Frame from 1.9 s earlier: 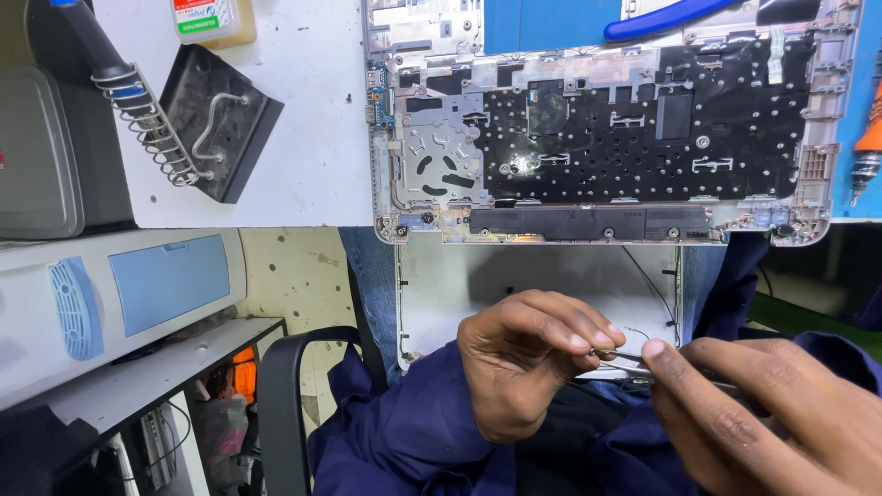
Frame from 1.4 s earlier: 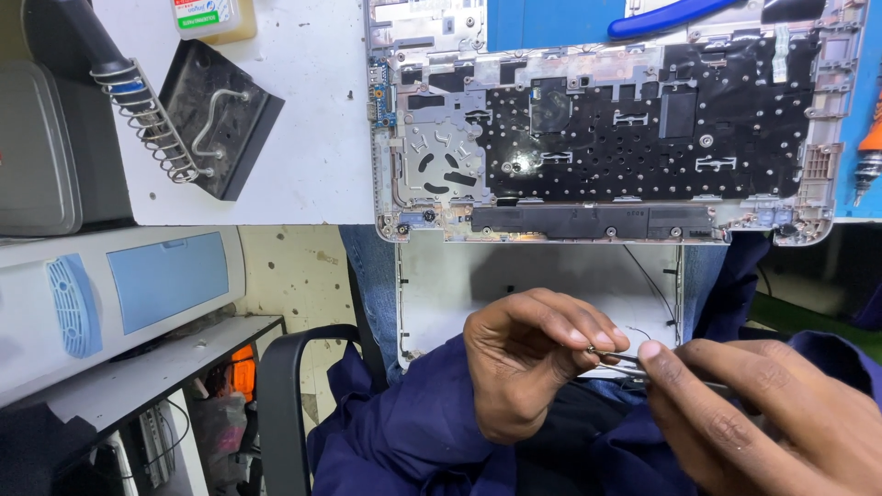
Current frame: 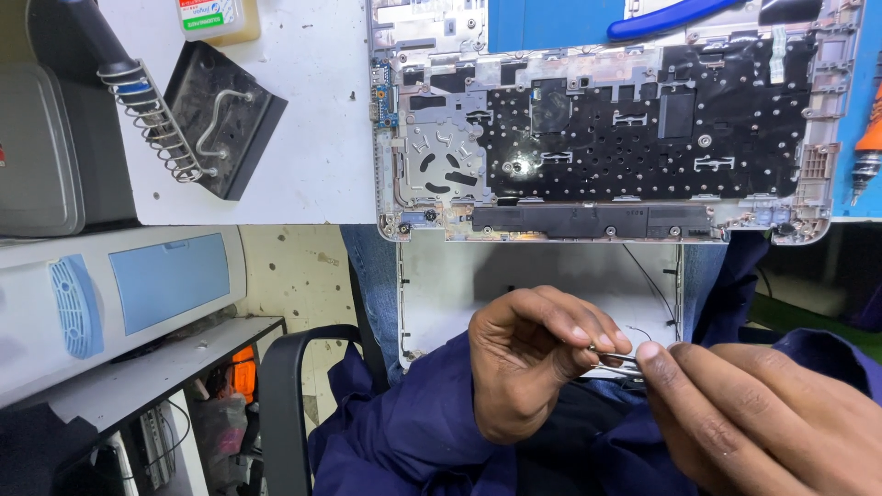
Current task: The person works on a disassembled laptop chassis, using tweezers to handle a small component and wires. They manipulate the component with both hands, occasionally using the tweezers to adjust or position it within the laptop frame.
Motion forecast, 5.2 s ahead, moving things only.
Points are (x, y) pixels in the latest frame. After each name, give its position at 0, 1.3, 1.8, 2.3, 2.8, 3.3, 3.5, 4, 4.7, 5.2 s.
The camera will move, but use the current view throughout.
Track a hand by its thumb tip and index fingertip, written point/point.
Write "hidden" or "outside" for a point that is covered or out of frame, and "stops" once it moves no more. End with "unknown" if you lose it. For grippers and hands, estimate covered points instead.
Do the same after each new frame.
metal tweezers: (634, 364) (653, 365) (652, 358) (651, 358) (764, 389) outside outside outside outside outside
left hand: (599, 355)/(577, 342) (599, 363)/(581, 343) (604, 363)/(590, 342) (606, 359)/(597, 343) (613, 353)/(626, 356) (617, 341)/(632, 329) (661, 384)/(672, 389) (644, 394)/(664, 381) (584, 382)/(571, 388) (585, 380)/(579, 389)
right hand: (654, 395)/(643, 352) (668, 374)/(666, 344) (682, 392)/(663, 348) (686, 385)/(662, 347) (764, 321)/(731, 335) (740, 398)/(710, 396) (768, 436)/(723, 433) (735, 449)/(703, 437) outside outside

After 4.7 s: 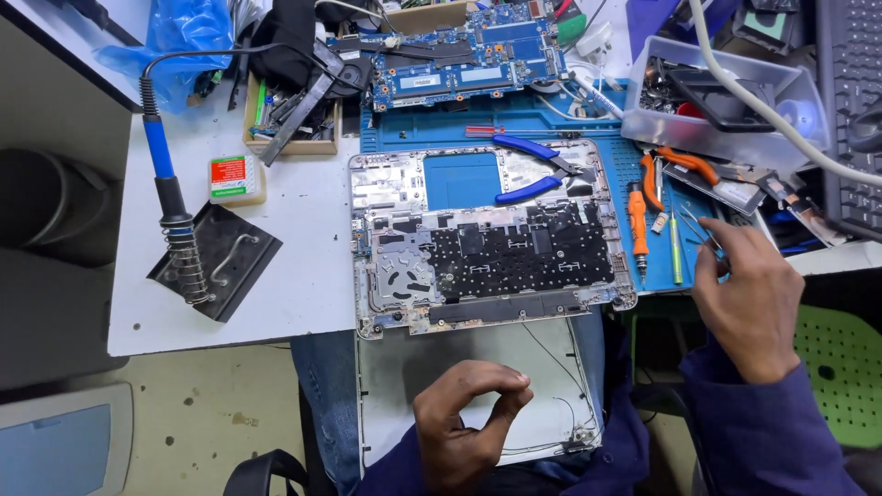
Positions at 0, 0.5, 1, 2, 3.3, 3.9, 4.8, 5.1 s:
metal tweezers: (703, 231) (685, 198) (669, 219) stops
tiny metal component: hidden hidden hidden hidden hidden (527, 348) (518, 340) (507, 338)
left hand: (529, 386)/(523, 384) (529, 383)/(527, 383) (506, 377)/(504, 377) (533, 383)/(524, 385) (469, 376)/(459, 379) (515, 343)/(512, 342) (520, 339)/(516, 339) (519, 345)/(504, 328)
right hand: (707, 247)/(703, 221) (697, 222)/(687, 202) (704, 224)/(694, 206) (488, 150)/(476, 159) (360, 265)/(367, 265) (541, 344)/(536, 350) (535, 351)/(521, 340) (541, 341)/(543, 339)

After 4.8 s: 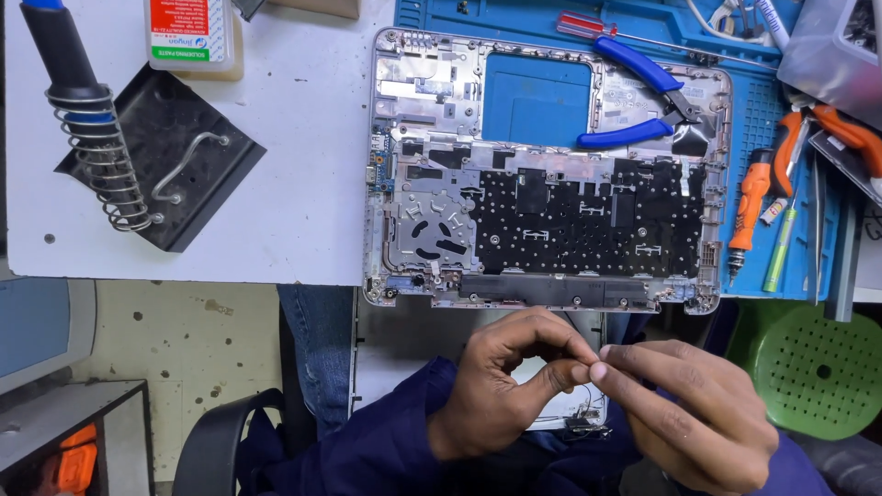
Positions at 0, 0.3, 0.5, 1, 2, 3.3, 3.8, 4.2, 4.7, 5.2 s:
tiny metal component: (593, 366) (581, 365) (580, 370) (590, 392) (593, 393) (592, 381) (589, 378) (588, 371) stops
left hand: (597, 368)/(590, 363) (596, 377)/(580, 351) (594, 386)/(573, 359) (597, 402)/(581, 381) (593, 407)/(587, 381) (590, 397)/(582, 370) (585, 381)/(568, 356) (582, 373)/(539, 345) (584, 371)/(537, 370) (583, 372)/(554, 392)
right hand: (615, 389)/(599, 369) (618, 368)/(621, 366) (607, 374)/(611, 364) (602, 395)/(605, 384) (598, 386)/(608, 380) (599, 383)/(611, 371) (594, 383)/(606, 371) (590, 378)/(604, 360) (587, 374)/(598, 358) (589, 376)/(590, 359)

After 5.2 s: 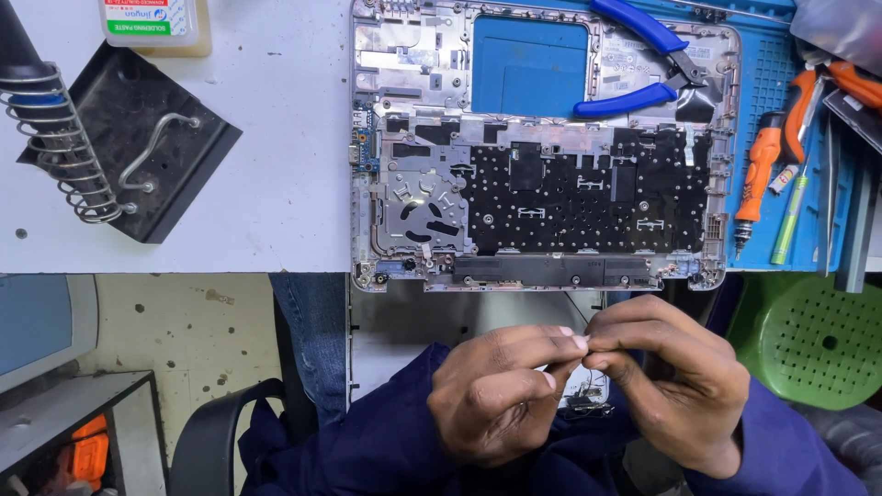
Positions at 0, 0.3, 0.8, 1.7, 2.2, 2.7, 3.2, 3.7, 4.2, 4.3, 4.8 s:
left hand: (579, 360)/(547, 381) (565, 377)/(555, 387) (573, 363)/(543, 369) (573, 357)/(531, 356) (581, 370)/(540, 346) (573, 358)/(536, 350) (580, 374)/(549, 387) (584, 368)/(544, 353) (569, 358)/(528, 357) (568, 360)/(521, 368) (562, 354)/(515, 379)

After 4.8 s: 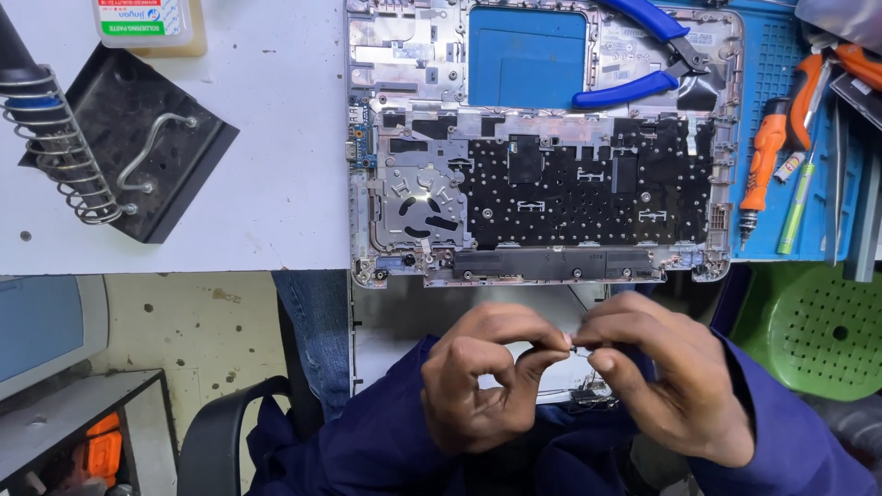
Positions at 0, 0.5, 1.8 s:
right hand: (601, 361)/(581, 338) (583, 366)/(593, 342) (591, 356)/(588, 340)

